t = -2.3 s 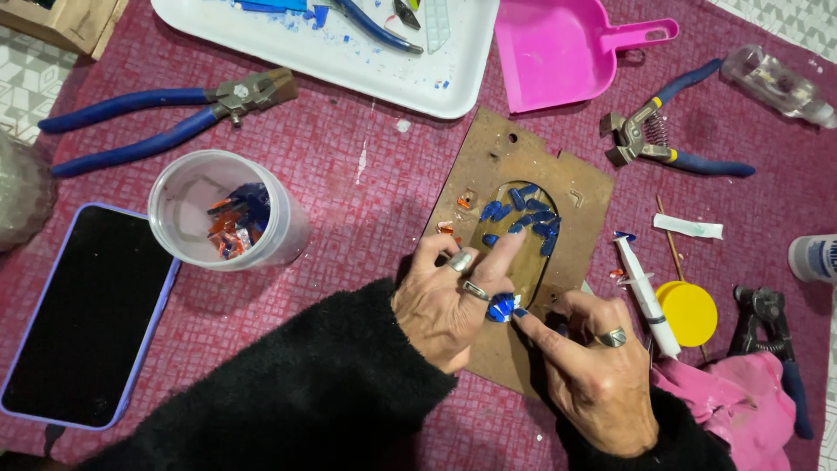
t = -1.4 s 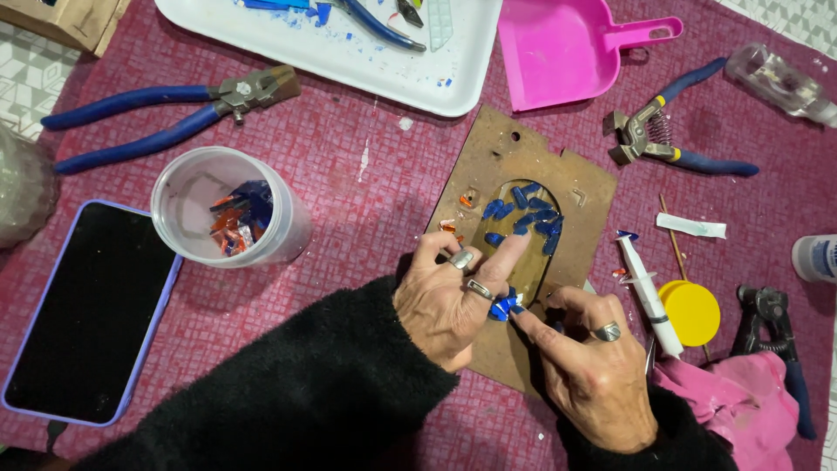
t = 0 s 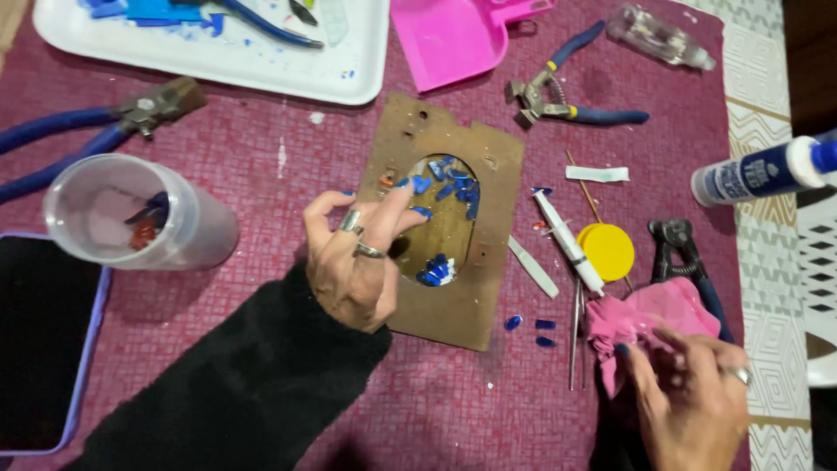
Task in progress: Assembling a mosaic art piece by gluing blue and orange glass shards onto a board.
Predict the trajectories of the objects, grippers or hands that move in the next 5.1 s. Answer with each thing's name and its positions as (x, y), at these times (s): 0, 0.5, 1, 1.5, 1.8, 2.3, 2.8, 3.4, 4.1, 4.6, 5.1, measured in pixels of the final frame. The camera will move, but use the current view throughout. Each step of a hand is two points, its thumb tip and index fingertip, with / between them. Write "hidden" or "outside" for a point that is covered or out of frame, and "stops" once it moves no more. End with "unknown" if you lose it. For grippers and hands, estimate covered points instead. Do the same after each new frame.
pink cloth: (647, 327) (635, 305) stops
blue glass petal shard: hidden hidden (435, 185) (439, 194) (425, 240) (435, 238) (470, 241) (449, 223) (447, 239) (449, 249) hidden
left hand: (372, 249)/(398, 188) (345, 212)/(351, 154) (339, 202)/(330, 151) (378, 223)/(379, 180) (418, 256)/(416, 203) (408, 249)/(403, 195) (365, 218)/(378, 170) (386, 219)/(405, 179) (425, 240)/(423, 205) (388, 259)/(405, 200) (400, 274)/(419, 211)
right hand: (629, 343)/(655, 326) (533, 271)/(528, 242) (451, 193)/(440, 177) (459, 205)/(449, 185) (453, 250)/(437, 236) (463, 245)/(452, 228) (495, 238)/(486, 233) (465, 224)/(460, 209) (481, 249)/(474, 235) (474, 256)/(459, 244) (470, 260)/(450, 246)

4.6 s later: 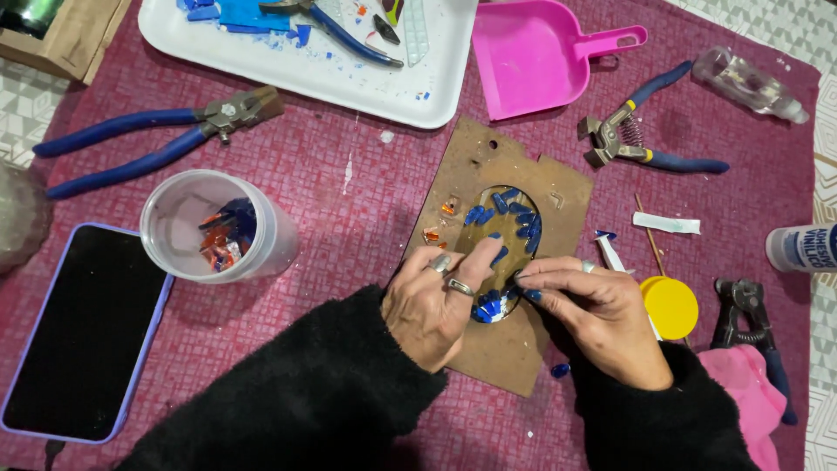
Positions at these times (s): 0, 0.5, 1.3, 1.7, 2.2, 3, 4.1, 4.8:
blue glass petal shard: (515, 283) hidden hidden hidden hidden hidden hidden (497, 294)
left hand: (458, 288)/(491, 236) (468, 305)/(502, 247) (466, 304)/(501, 246) (472, 304)/(500, 248) (468, 305)/(501, 249) (469, 305)/(504, 251) (467, 311)/(509, 254) (459, 301)/(489, 237)
right hand: (540, 294)/(527, 279) (537, 298)/(518, 281) (524, 305)/(517, 258) (531, 304)/(514, 265) (538, 315)/(511, 275) (521, 310)/(519, 274) (517, 314)/(513, 270) (562, 352)/(561, 300)

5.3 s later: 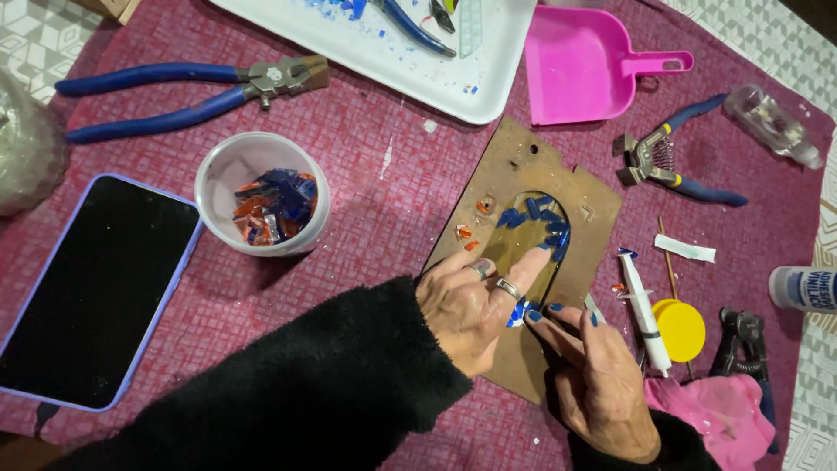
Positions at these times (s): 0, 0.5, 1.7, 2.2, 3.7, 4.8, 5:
white plastic syringe: (643, 311) (643, 311) (640, 294) (670, 268) (667, 283) stops
white paper strip: (685, 249) (685, 249) (685, 249) (704, 240) (695, 241) stops
tiny orange glass shard: hidden hidden hidden hidden (622, 274) (622, 311) (619, 314)
left hand: (493, 303)/(540, 247) (487, 304)/(543, 245) (527, 262)/(558, 239) (498, 273)/(550, 249) (504, 279)/(558, 252) (594, 330)/(639, 311) (593, 336)/(633, 319)
right hand: (573, 361)/(589, 310) (573, 366)/(593, 314) (648, 325)/(668, 297) (683, 287)/(698, 270) (639, 278)/(644, 270) (629, 324)/(620, 314) (617, 325)/(612, 316)

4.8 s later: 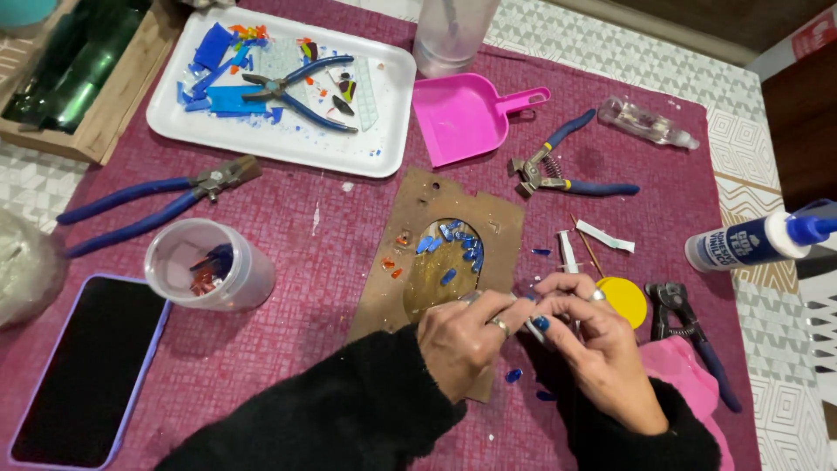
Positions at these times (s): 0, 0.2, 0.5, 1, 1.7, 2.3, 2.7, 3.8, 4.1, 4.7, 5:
pink cloth: (680, 382) (680, 382) (680, 382) (663, 386) (645, 420) (637, 403) (638, 401) (690, 384) (658, 377) (634, 370) (634, 370)
tiny orange glass shard: (527, 310) (524, 313) (521, 325) (545, 344) hidden hidden hidden hidden (527, 361) (497, 355) (491, 353)
left hand: (502, 332)/(528, 305) (501, 338)/(525, 313) (504, 331)/(514, 317) (534, 347)/(530, 338) (606, 412)/(600, 406) (592, 437)/(586, 431) (605, 447)/(605, 442) (598, 408)/(590, 377) (506, 356)/(487, 333) (489, 354)/(465, 337) (479, 352)/(461, 332)
right hand: (542, 321)/(535, 315) (532, 324)/(526, 318) (537, 329)/(529, 330) (628, 411)/(644, 384) (624, 425)/(650, 398) (659, 438)/(646, 420) (643, 440)/(645, 418) (657, 386)/(674, 361) (582, 390)/(584, 354) (516, 367)/(516, 347) (507, 377)/(508, 350)

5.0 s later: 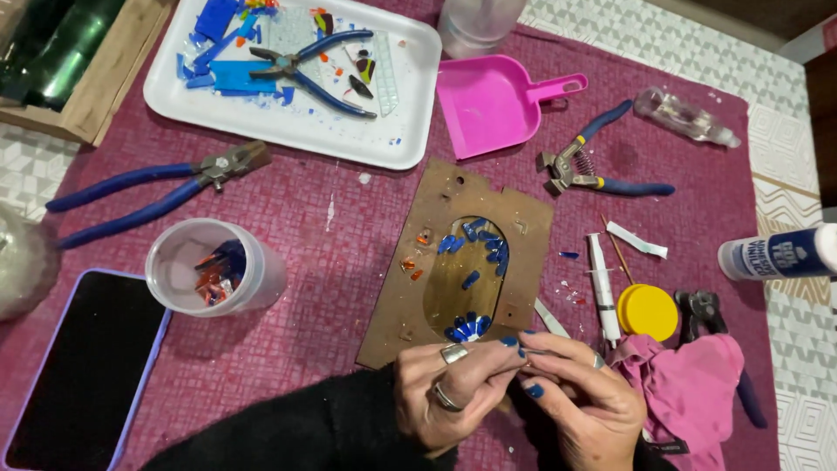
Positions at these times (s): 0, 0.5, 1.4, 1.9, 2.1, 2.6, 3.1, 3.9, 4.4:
tiny orange glass shard: (523, 364) (525, 371) (527, 381) (531, 392) (526, 387) (529, 386) (541, 375) (533, 386) (531, 383)
left hand: (514, 365)/(502, 348) (518, 373)/(499, 358) (517, 388)/(488, 327) (515, 396)/(517, 389) (510, 388)/(517, 385) (512, 393)/(518, 385) (506, 369)/(522, 363) (520, 380)/(488, 373) (514, 392)/(478, 369)
right hand: (534, 385)/(535, 358) (539, 376)/(528, 372) (545, 382)/(537, 377) (544, 399)/(546, 392) (544, 393)/(544, 385) (542, 386)/(531, 384) (564, 374)/(570, 356) (547, 389)/(537, 379) (547, 378)/(536, 379)

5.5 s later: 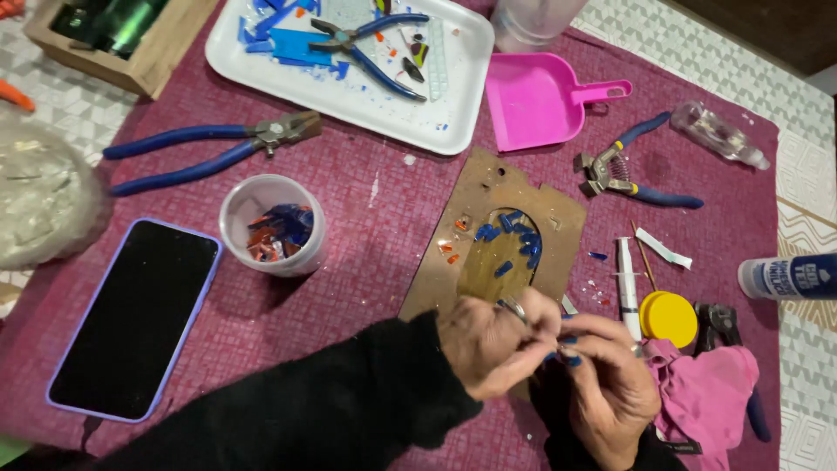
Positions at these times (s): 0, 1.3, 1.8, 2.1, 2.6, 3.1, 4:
tiny orange glass shard: (557, 344) (504, 341) (502, 340) (502, 340) hidden hidden hidden
left hand: (544, 343)/(545, 318) (437, 307)/(453, 251) (439, 308)/(453, 249) (436, 310)/(453, 250) (430, 301)/(451, 252) (454, 316)/(495, 274) (460, 318)/(501, 272)
right hand: (572, 349)/(572, 343) (516, 349)/(524, 337) (513, 346)/(519, 335) (511, 350)/(519, 336) (701, 338)/(695, 328) (625, 318)/(629, 296) (606, 327)/(607, 312)

